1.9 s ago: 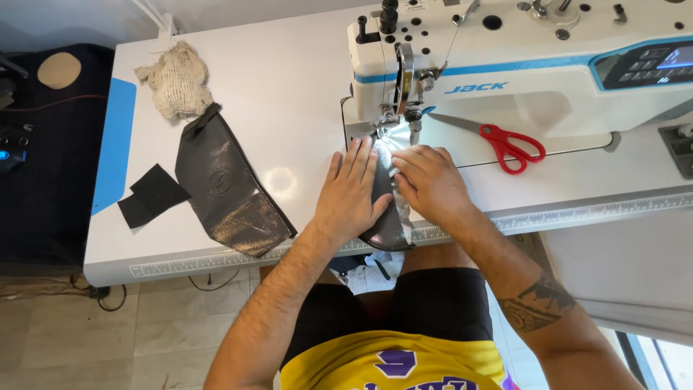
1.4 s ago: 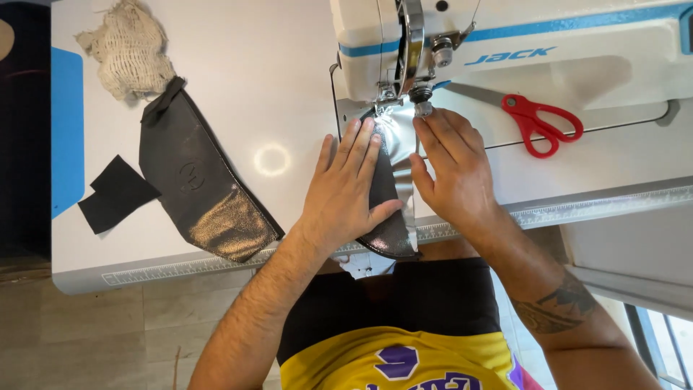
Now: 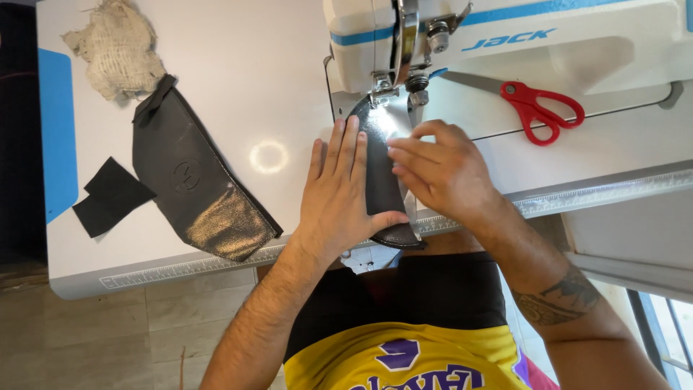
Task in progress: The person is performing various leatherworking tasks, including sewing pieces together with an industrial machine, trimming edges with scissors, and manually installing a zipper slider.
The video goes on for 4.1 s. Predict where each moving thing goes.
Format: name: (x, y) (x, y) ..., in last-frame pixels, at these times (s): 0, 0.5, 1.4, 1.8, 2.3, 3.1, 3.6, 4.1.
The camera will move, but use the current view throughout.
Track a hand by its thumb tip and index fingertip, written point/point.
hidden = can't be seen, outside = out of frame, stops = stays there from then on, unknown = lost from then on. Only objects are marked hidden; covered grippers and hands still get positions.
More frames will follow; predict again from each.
half-moon black leather panel with silver lining: (381, 173) (379, 166) (371, 151) (371, 155) (368, 143) (366, 122) (364, 118) (360, 108)
left hand: (412, 224)/(362, 137) (407, 210)/(362, 125) (395, 193)/(358, 113) (393, 191)/(369, 130) (387, 178)/(361, 113) (384, 160)/(352, 103) (388, 161)/(352, 102) (387, 146)/(351, 75)
right hand: (393, 166)/(392, 148) (389, 165)/(384, 148) (391, 160)/(388, 145) (389, 175)/(382, 163) (385, 173)/(380, 154) (404, 173)/(389, 180) (401, 176)/(392, 179) (400, 167)/(386, 161)

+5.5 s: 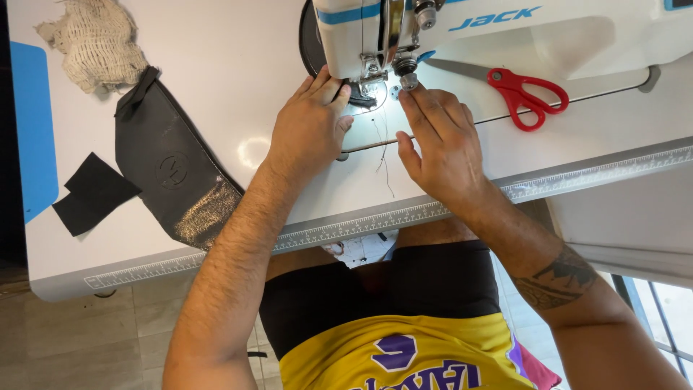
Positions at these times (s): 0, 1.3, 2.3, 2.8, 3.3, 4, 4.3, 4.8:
red-handled scissors: (504, 80) (504, 80) (504, 80) (504, 80) (504, 80) (488, 113) (373, 267) (332, 234)
half-moon black leather panel with silver lining: (325, 65) (320, 44) (219, 36) (131, 106) (178, 166) (162, 171) (165, 177) (156, 190)
left hand: (349, 119)/(346, 85) (337, 94)/(337, 68) (228, 106)/(202, 94) (182, 157)/(140, 154) (229, 208)/(203, 202) (229, 214)/(197, 207) (231, 213)/(201, 208) (219, 226)/(188, 225)
right hand: (400, 128)/(403, 93) (478, 127)/(475, 113) unknown

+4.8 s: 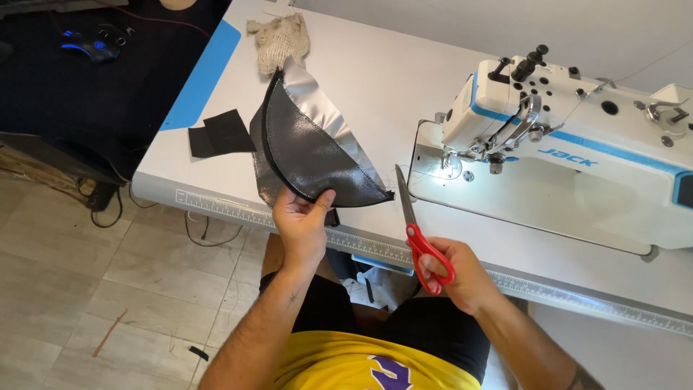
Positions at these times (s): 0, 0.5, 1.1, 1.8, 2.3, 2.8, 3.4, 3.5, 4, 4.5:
red-handled scissors: (414, 234) (399, 301) (397, 311) (387, 324) (392, 328) stops
half-moon black leather panel with silver lining: (310, 146) (311, 189) (306, 217) (318, 221) (320, 223) (321, 226) (329, 228) (328, 228) (334, 219) (337, 222)
left hand: (330, 191)/(313, 179) (322, 223)/(302, 208) (320, 258)/(301, 245) (376, 283)/(332, 241) (375, 290)/(332, 250) (377, 293)/(333, 253) (377, 293)/(339, 252) stops
right hand: (419, 257)/(410, 250) (387, 336)/(387, 306) (382, 336)/(385, 310) (369, 351)/(373, 326) (370, 355)/(376, 339) (371, 349)/(377, 332) (370, 351)/(378, 343) stops

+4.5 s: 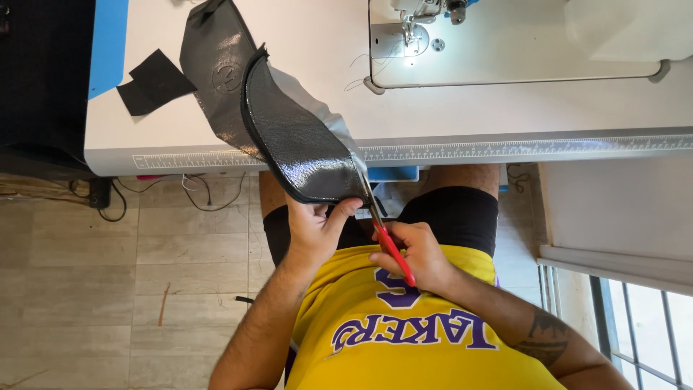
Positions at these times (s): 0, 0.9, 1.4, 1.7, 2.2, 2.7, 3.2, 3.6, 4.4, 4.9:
red-handled scissors: (380, 227) (382, 226) (384, 220) (386, 222) (394, 215) (385, 221) (387, 222) (386, 222) (394, 220) (395, 227)
half-moon black leather panel with silver lining: (295, 135) (304, 122) (307, 122) (325, 117) (351, 132) (336, 134) (338, 141) (333, 134) (353, 140) (357, 139)
left hand: (355, 200)/(307, 163) (359, 193)/(299, 149) (360, 189)/(306, 147) (361, 184)/(271, 139) (371, 203)/(316, 149) (350, 186)/(313, 158) (358, 198)/(314, 171) (358, 192)/(310, 164) (370, 202)/(322, 173) (357, 155)/(312, 73)
right hand: (366, 255)/(374, 242) (367, 252)/(373, 241) (373, 244)/(377, 234) (371, 248)/(381, 239) (376, 237)/(387, 238) (370, 245)/(384, 242) (371, 245)/(384, 242) (371, 244)/(380, 240) (379, 232)/(385, 232) (375, 243)/(389, 241)

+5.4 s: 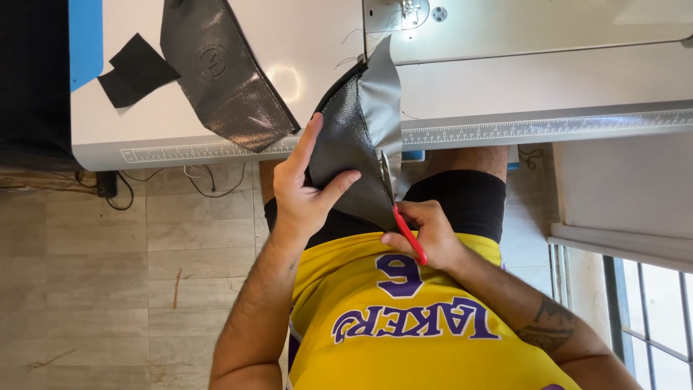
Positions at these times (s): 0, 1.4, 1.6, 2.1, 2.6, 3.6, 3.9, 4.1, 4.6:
red-handled scissors: (396, 212) (414, 194) (419, 192) (411, 193) (400, 199) (388, 204) (386, 204) (390, 211) (391, 219)
half-moon black leather panel with silver lining: (349, 146) (386, 187) (394, 192) (381, 193) (382, 202) (370, 213) (368, 217) (369, 222) (373, 222)
left hand: (357, 175)/(313, 117) (390, 212)/(371, 157) (392, 215)/(377, 161) (386, 198)/(368, 138) (395, 163)/(394, 168) (377, 176)/(381, 178) (379, 186)/(381, 192) (382, 190)/(378, 194) (373, 192)/(369, 202)
right hand: (383, 238)/(386, 225) (391, 214)/(401, 208) (397, 215)/(407, 212) (387, 217)/(406, 213) (388, 219)/(403, 218) (382, 230)/(396, 222) (382, 237)/(387, 218) (385, 237)/(388, 214) (386, 238)/(391, 222)

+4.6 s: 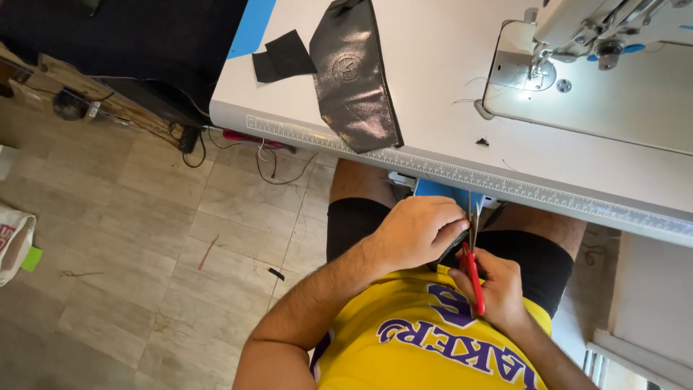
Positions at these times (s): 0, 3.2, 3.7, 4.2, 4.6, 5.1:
red-handled scissors: (470, 255) (690, 112) stops
half-moon black leather panel with silver lining: (453, 251) hidden (493, 264) (527, 292) (492, 278) (463, 258)
black leather panel with embossed logo: (348, 68) (370, 118) (446, 242) (460, 258) (447, 256) (425, 242)
left hand: (463, 223)/(454, 232) (394, 29)/(398, 20) (494, 218)/(480, 223) (493, 250)/(466, 247) (477, 265)/(458, 264) (454, 258)/(434, 260)

